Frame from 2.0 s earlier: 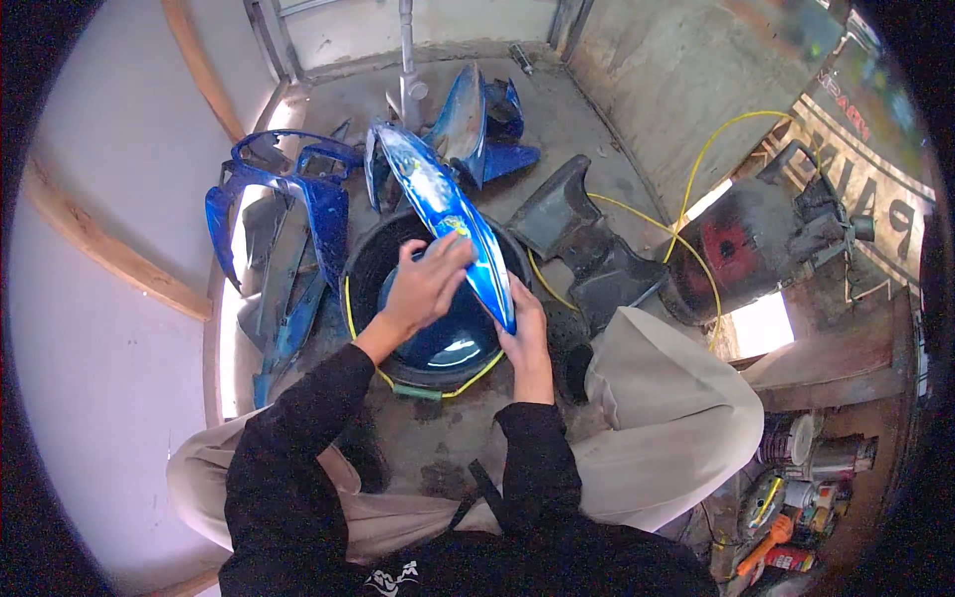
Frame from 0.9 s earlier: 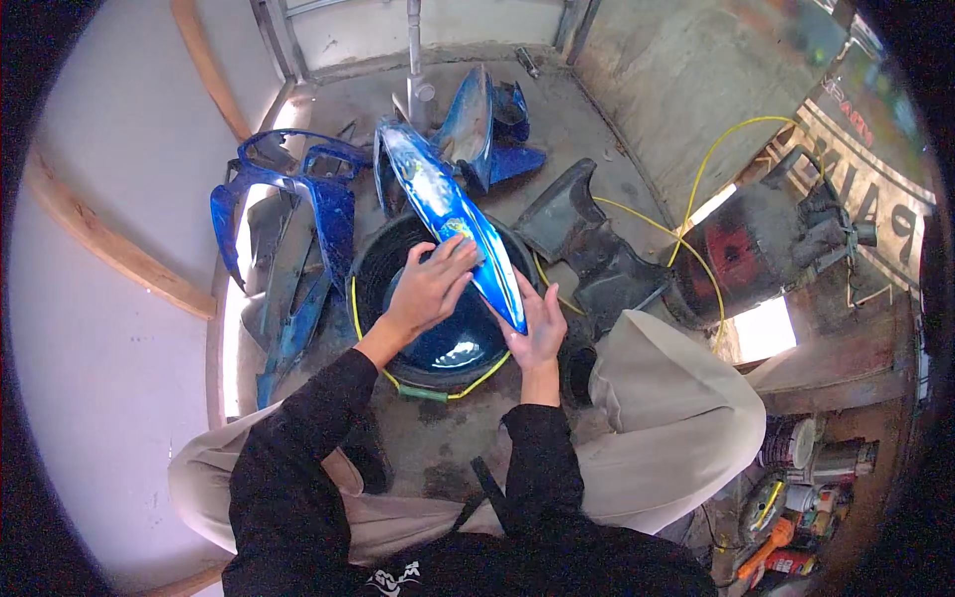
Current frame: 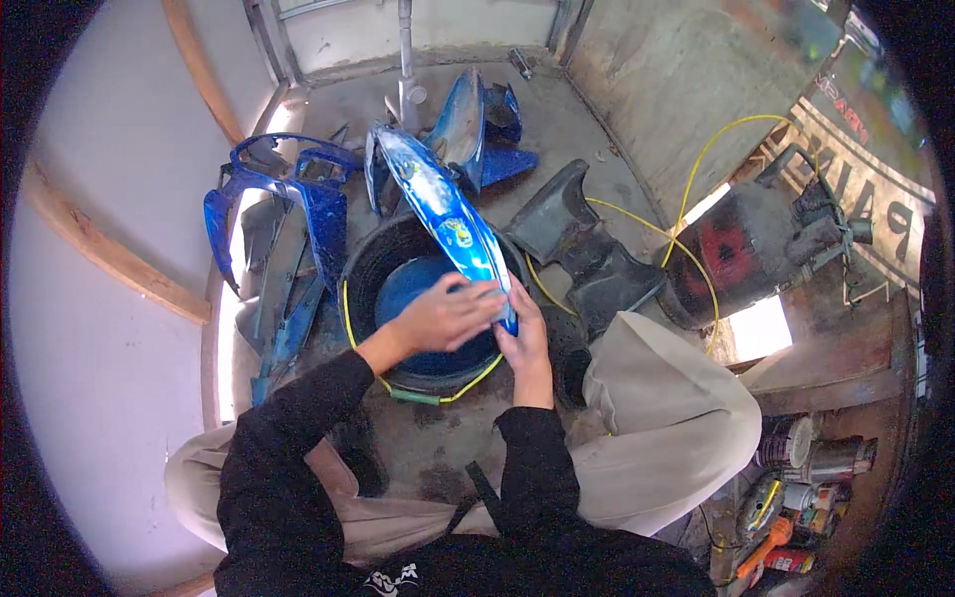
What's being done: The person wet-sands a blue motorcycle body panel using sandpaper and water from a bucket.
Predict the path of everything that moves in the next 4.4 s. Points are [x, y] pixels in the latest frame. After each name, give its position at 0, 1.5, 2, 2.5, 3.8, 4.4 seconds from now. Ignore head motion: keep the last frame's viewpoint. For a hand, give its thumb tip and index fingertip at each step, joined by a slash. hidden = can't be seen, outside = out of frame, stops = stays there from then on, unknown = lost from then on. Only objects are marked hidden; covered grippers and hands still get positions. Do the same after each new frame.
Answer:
round sandpaper disc: hidden [438, 243] [422, 223] [416, 224] [501, 309] hidden
left hand: [478, 310]/[495, 288] [462, 282]/[474, 258] [412, 208]/[418, 211] [425, 227]/[421, 209] [491, 314]/[492, 303] [484, 302]/[485, 293]

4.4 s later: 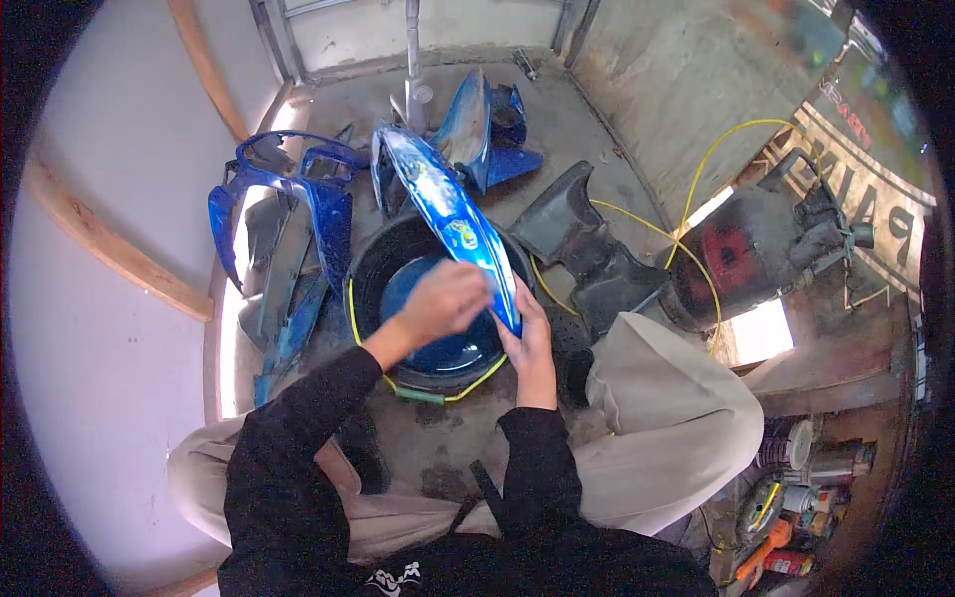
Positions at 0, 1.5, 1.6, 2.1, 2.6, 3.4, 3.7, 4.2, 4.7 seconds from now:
round sandpaper disc: hidden hidden hidden hidden [477, 294] [452, 262] [459, 273] [448, 257] [444, 260]
left hand: [486, 302]/[487, 292] [503, 295]/[499, 291] [480, 261]/[477, 257] [481, 265]/[477, 263] [490, 305]/[489, 283] [474, 282]/[460, 255] [480, 282]/[462, 255] [476, 270]/[462, 243] [468, 273]/[450, 242]

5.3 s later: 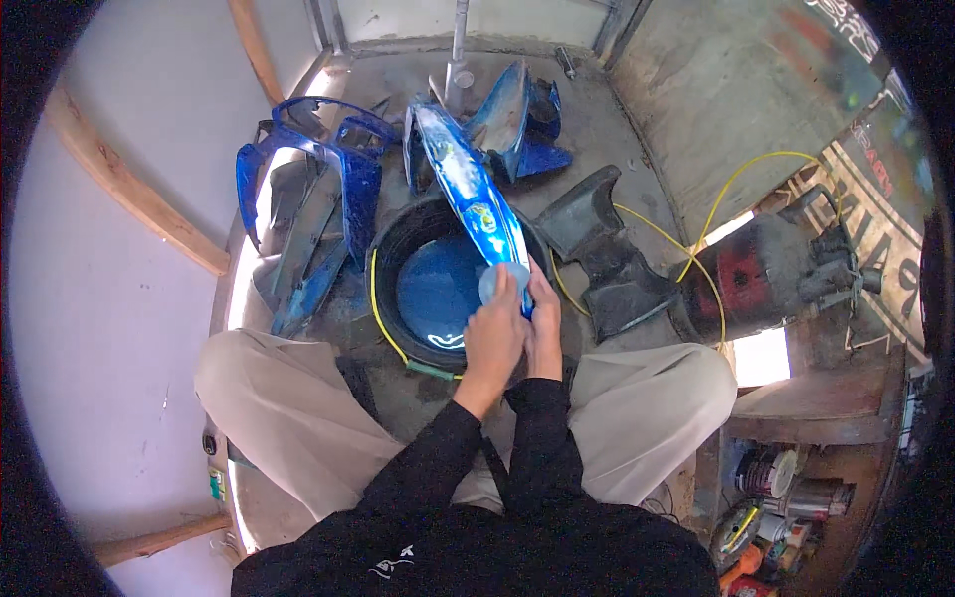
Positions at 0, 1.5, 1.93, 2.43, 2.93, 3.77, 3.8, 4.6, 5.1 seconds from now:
round sandpaper disc: [501, 282] [475, 259] [487, 273] [499, 288] [481, 266] [496, 286] [495, 287] [484, 260] [507, 289]
left hand: [507, 291]/[497, 262] [497, 275]/[488, 250] [505, 284]/[494, 257] [515, 299]/[506, 270] [502, 278]/[494, 254] [503, 290]/[493, 263] [507, 294]/[498, 267] [505, 270]/[500, 245] [518, 295]/[510, 263]

